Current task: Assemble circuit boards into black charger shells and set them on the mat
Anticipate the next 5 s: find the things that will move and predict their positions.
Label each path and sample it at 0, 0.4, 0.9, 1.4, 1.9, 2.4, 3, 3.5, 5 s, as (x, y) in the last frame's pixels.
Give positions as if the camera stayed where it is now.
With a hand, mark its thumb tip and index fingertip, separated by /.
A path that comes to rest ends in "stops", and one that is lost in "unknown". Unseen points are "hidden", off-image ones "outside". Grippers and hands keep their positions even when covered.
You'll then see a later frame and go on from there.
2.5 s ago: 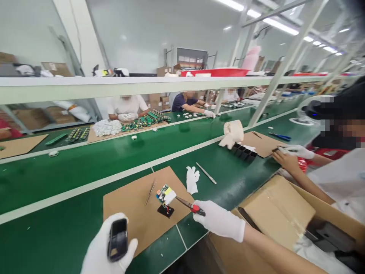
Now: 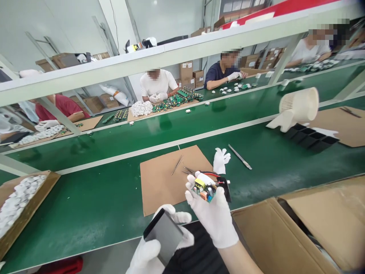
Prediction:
black charger shell: (163, 237) (167, 220) (178, 223) (181, 234) (180, 236) (180, 234) (182, 240) (181, 234) (161, 192)
circuit board with wired plug cap: (205, 187) (207, 199) (207, 223) (198, 238) (197, 239) (194, 236) (199, 247) (195, 238) hidden
left hand: (159, 238)/(173, 209) (179, 222)/(168, 200) (188, 226)/(176, 195) (190, 238)/(178, 198) (188, 234)/(179, 203) (188, 231)/(179, 205) (188, 235)/(182, 210) (193, 233)/(182, 206) (145, 181)/(161, 179)
right hand: (218, 185)/(197, 173) (223, 199)/(200, 177) (223, 256)/(208, 198) (211, 271)/(208, 215) (205, 258)/(207, 219) (202, 246)/(202, 215) (205, 268)/(203, 227) (202, 250)/(195, 221) (188, 195)/(186, 188)

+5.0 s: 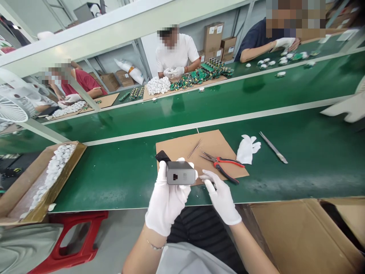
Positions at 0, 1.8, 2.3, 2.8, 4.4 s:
black charger shell: (181, 174) hidden (211, 233) (213, 223) (176, 169)
circuit board with wired plug cap: hidden (250, 214) (233, 201) (229, 201) (232, 201)
right hand: (206, 180)/(203, 172) (295, 213)/(252, 183) (254, 196)/(235, 182) (250, 200)/(231, 182) (227, 210)/(244, 185)

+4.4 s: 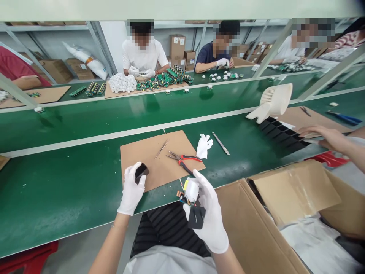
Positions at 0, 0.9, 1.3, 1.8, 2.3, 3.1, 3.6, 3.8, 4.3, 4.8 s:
black charger shell: (141, 172) (135, 174) (136, 179) (133, 204) (137, 206) (133, 207) (129, 211) (131, 207) (142, 205) (143, 212)
circuit board with wired plug cap: (189, 193) (177, 204) (166, 174) (155, 175) stops
left hand: (143, 174)/(139, 162) (156, 205)/(144, 177) (142, 180)/(138, 170) (148, 214)/(145, 183) (149, 216)/(149, 189) (138, 218)/(139, 206) (135, 227)/(130, 208) (145, 220)/(132, 198) (150, 220)/(145, 185) (148, 225)/(151, 194)
right hand: (187, 203)/(199, 177) (178, 212)/(179, 200) (176, 183)/(161, 169) (161, 185)/(157, 194) (165, 186)/(163, 196) (179, 192)/(166, 195) (168, 222)/(153, 218) (163, 221)/(151, 211) (172, 191)/(158, 198) (171, 194)/(172, 198)

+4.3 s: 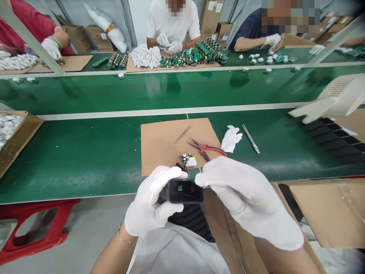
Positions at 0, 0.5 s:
black charger shell: (184, 191) (187, 199)
left hand: (184, 207)/(181, 169) (185, 212)/(188, 181)
right hand: (214, 182)/(198, 186) (208, 185)/(206, 189)

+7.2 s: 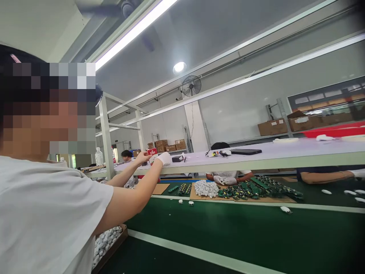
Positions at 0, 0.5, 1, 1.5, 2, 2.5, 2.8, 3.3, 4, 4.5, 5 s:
left hand: (156, 148)/(157, 149) (159, 149)/(160, 149) outside outside outside outside outside outside outside outside outside

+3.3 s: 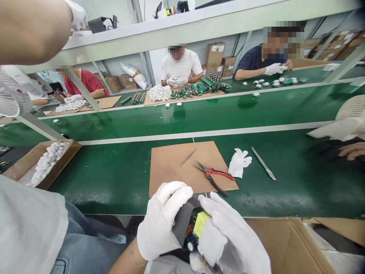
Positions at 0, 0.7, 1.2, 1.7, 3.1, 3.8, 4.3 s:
black charger shell: (186, 221) (186, 217) (185, 212) (182, 207) hidden (124, 160) (128, 165)
circuit board with wired plug cap: (205, 235) (202, 227) (190, 213) (185, 210) hidden hidden hidden
left hand: (185, 210)/(191, 190) (183, 205)/(191, 190) (193, 214)/(190, 189) (190, 219)/(194, 194) unknown
right hand: (199, 245)/(211, 217) (195, 238)/(205, 203) (193, 219)/(194, 176) (187, 206)/(186, 179) (195, 191)/(195, 181) stops

